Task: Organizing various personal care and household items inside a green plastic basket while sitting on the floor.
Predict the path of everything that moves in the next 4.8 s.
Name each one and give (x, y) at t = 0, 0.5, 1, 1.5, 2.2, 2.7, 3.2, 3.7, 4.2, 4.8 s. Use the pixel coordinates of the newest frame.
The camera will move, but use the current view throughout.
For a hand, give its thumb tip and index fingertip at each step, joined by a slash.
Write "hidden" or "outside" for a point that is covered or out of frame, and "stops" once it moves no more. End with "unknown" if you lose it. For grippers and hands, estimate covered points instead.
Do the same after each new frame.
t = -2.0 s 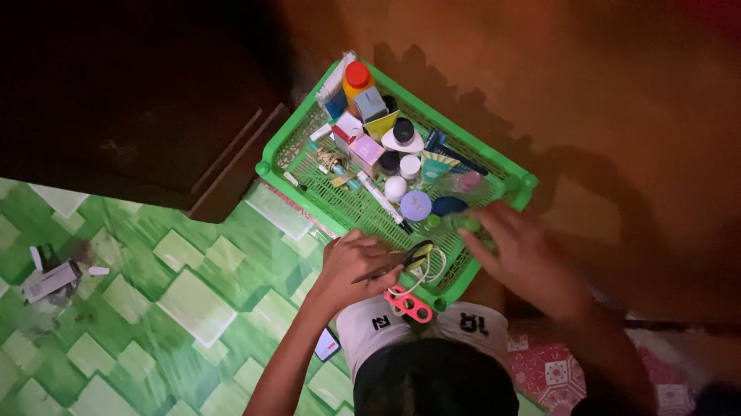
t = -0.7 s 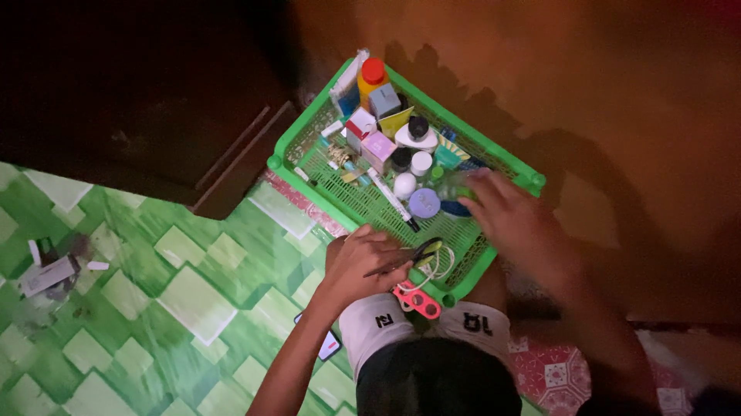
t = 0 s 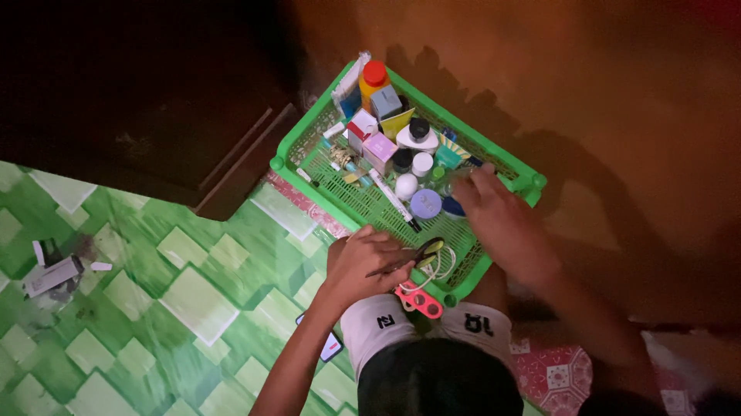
scissors with black and yellow-green handles: (413, 257) (414, 257) (411, 258) (412, 260) (411, 256) (405, 254) (406, 250) (400, 249) (440, 229) (392, 216)
red plastic comb: (410, 295) (411, 296) (409, 297) (409, 298) (408, 295) (404, 291) (400, 289) (399, 288) (391, 295) (376, 335)
coiled white cable: (438, 265) (438, 265) (436, 265) (439, 266) (440, 265) (432, 271) (430, 266) (411, 268) (412, 261) (391, 295)
left hand: (410, 269)/(414, 256) (409, 270)/(414, 257) (410, 269)/(413, 258) (408, 270)/(413, 258) (408, 268)/(408, 259) (404, 264)/(407, 254) (402, 262)/(405, 250) (400, 259)/(401, 250) (387, 261)/(369, 270) (379, 297)/(357, 304)
right hand: (472, 206)/(461, 190) (472, 206)/(453, 183) (470, 211)/(472, 189) (452, 225)/(473, 212) (475, 196)/(490, 171) (431, 242)/(437, 227) (434, 240)/(425, 223) (412, 261)/(413, 239) (424, 247)/(440, 219) (405, 230)/(407, 230)

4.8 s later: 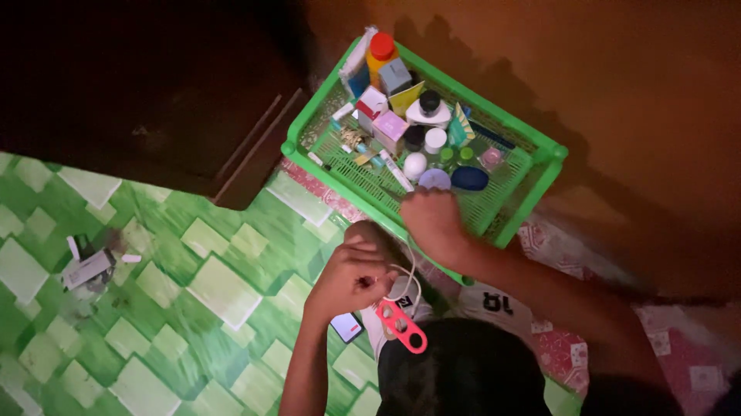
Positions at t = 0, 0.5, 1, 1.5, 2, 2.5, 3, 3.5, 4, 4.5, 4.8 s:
scissors with black and yellow-green handles: (403, 199) (481, 195) (598, 190) (552, 166) (530, 202) (451, 213) (526, 172) (545, 171) (521, 177) stops
red plastic comb: (391, 315) (395, 318) (414, 311) (418, 300) (419, 267) (404, 291) (406, 292) (405, 288) (411, 283) (412, 297) (395, 255)
coiled white cable: (405, 275) (420, 279) (439, 261) (440, 253) (437, 234) (431, 246) (430, 247) (432, 245) (433, 244) (421, 263) (451, 248)
white marker with black cap: (397, 173) (406, 183) (528, 206) (506, 198) (492, 189) stops
left hand: (393, 278)/(371, 285) (401, 281)/(375, 285) (419, 275)/(402, 279) (417, 268)/(406, 270) (413, 234)/(395, 243) (401, 255)/(381, 264) (402, 253)/(381, 263) (401, 250)/(381, 260) (406, 245)/(388, 252) (412, 249)/(398, 261) (381, 212)/(380, 210)
right hand: (417, 212)/(419, 213) (418, 228)/(419, 230) (584, 204)/(577, 186) (541, 180)/(535, 168) (521, 221)/(522, 213) (455, 223)/(441, 215) (539, 170)/(541, 151) (528, 212)/(518, 194) (528, 213)/(509, 195) (426, 291)/(407, 238) (436, 260)/(425, 245)

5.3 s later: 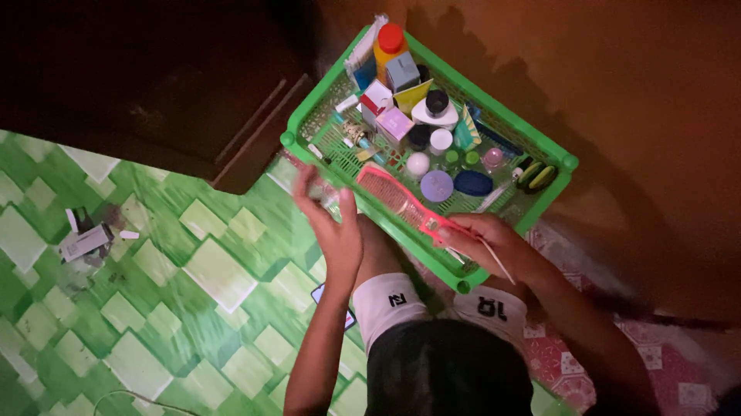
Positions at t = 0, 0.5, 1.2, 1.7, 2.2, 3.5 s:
red plastic comb: (411, 208) (372, 186) (388, 186) (375, 177) (379, 198) (394, 205)
coiled white cable: (480, 248) (496, 242) (441, 268) (440, 239) hidden (601, 288)
left hand: (346, 183)/(313, 168) (349, 163)/(333, 137) (370, 165)/(348, 142) (356, 159)/(339, 138) (360, 184)/(354, 164) (448, 267)/(457, 261)
right hand: (441, 235)/(434, 239) (468, 231)/(463, 208) (423, 246)/(426, 246) (421, 231)/(419, 224) (454, 257)/(453, 249) (561, 251)/(565, 231)

